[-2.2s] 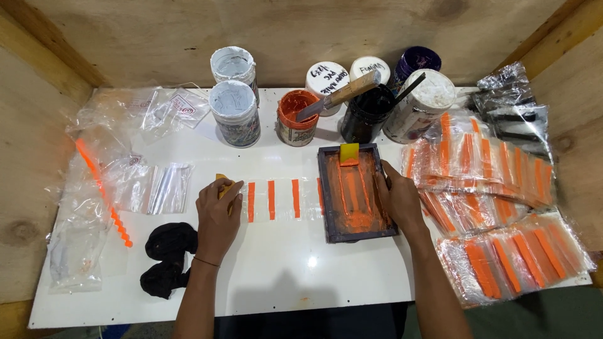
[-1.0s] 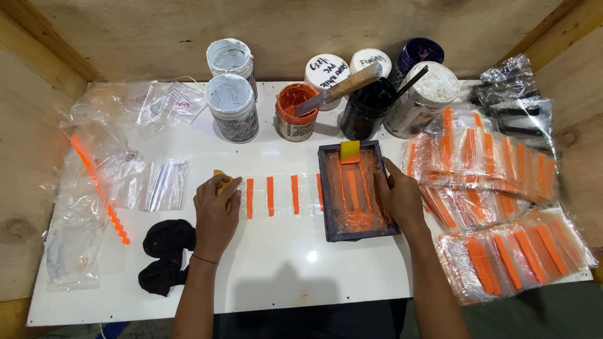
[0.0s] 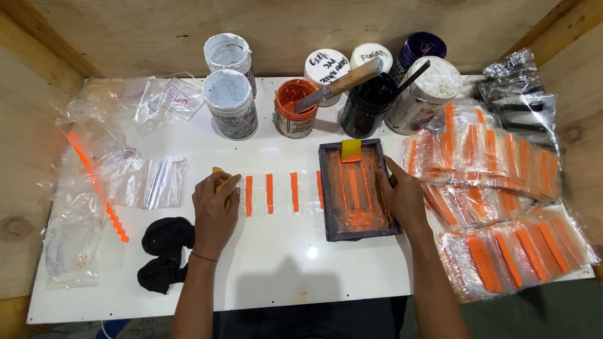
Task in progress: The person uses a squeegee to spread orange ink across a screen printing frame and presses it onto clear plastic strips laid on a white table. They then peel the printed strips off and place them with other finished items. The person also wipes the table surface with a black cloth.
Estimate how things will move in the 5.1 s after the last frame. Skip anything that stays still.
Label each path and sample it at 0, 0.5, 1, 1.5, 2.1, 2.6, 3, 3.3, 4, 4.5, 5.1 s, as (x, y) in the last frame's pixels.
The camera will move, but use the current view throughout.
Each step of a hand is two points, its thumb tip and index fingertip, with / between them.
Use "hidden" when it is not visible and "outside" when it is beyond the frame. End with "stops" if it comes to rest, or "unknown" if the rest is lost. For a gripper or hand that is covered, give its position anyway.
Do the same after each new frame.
small yellow squeegee: (351, 150) (351, 150) (351, 150) (350, 150) (348, 150) (348, 161) (348, 166) (349, 177) (352, 200) (354, 213) (364, 181)
left hand: (237, 190)/(239, 177) (237, 189)/(239, 176) (236, 188)/(238, 175) (297, 213)/(299, 203) (374, 264)/(377, 243) (367, 263)/(375, 245) (374, 264)/(374, 244) (374, 265)/(372, 244) (374, 266)/(375, 246) (372, 268)/(374, 246) (373, 266)/(369, 252)
right hand: (383, 172)/(387, 160) (382, 172)/(387, 160) (391, 167)/(392, 161) (361, 152)/(355, 141) (368, 154)/(354, 131) (367, 170)/(353, 161) (362, 173)/(352, 167) (367, 184)/(352, 176) (372, 211)/(357, 199) (366, 227)/(358, 212) (372, 188)/(366, 178)

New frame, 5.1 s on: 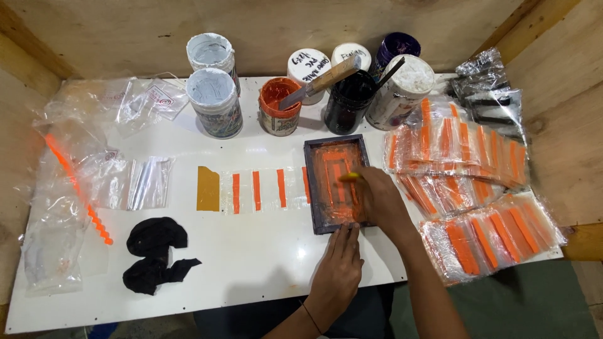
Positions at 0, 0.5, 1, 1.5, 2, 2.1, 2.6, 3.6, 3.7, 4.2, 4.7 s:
small yellow squeegee: (350, 177) (336, 155) (336, 148) stops
left hand: (361, 258)/(357, 244) (362, 260)/(358, 243) (362, 260)/(358, 242) (365, 250)/(360, 237) (241, 182)/(245, 172) (221, 180)/(224, 170) (222, 186)/(224, 173) stops
right hand: (357, 183)/(351, 174) (355, 158)/(338, 152) (348, 146)/(343, 133) (374, 159)/(370, 150) (361, 166)/(368, 157) (363, 166)/(368, 160) (364, 166)/(368, 159) stops

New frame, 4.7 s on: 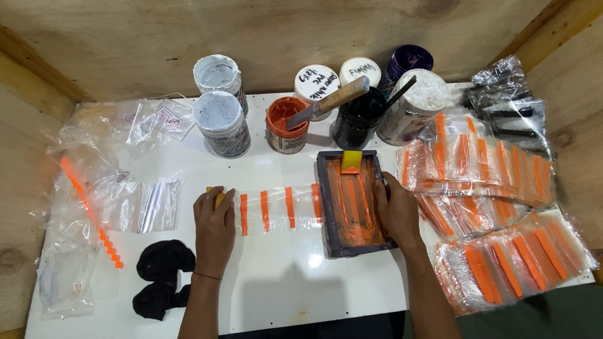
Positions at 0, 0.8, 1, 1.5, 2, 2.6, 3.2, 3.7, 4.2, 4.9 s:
dark wooden screen printing frame: (356, 203) (344, 235) (328, 258) (308, 282) (309, 278) stops
clear plastic strip with orange stripes: (294, 207) (284, 207) (284, 207) (284, 207) (284, 207) (286, 208) (291, 206) (383, 218) (549, 269) (562, 261)
left hand: (231, 206)/(233, 190) (230, 206)/(232, 192) (230, 204)/(232, 191) (230, 204)/(231, 190) (224, 204)/(228, 188) (229, 202)/(231, 197) (222, 202)/(219, 188) (291, 200)/(293, 195) (433, 255)/(439, 241) (474, 271)/(474, 258)
right hand: (379, 181)/(383, 176) (349, 198)/(348, 183) (322, 218)/(312, 205) (284, 254)/(274, 243) (357, 184)/(353, 173) (355, 188)/(356, 185) (361, 180)/(359, 171) (464, 190)/(469, 171) outside outside/(598, 214)

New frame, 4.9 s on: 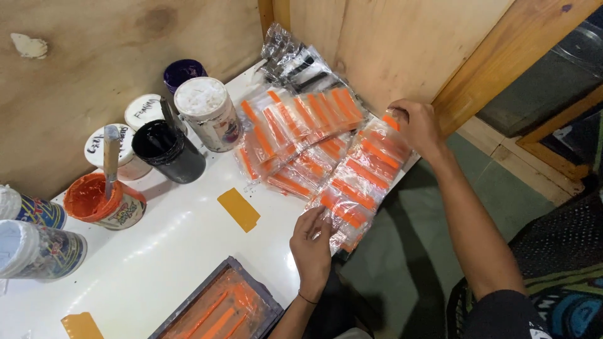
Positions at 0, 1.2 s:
clear plastic strip with orange stripes: (364, 171) (355, 182)
left hand: (328, 219)/(326, 207) (318, 231)/(319, 216)

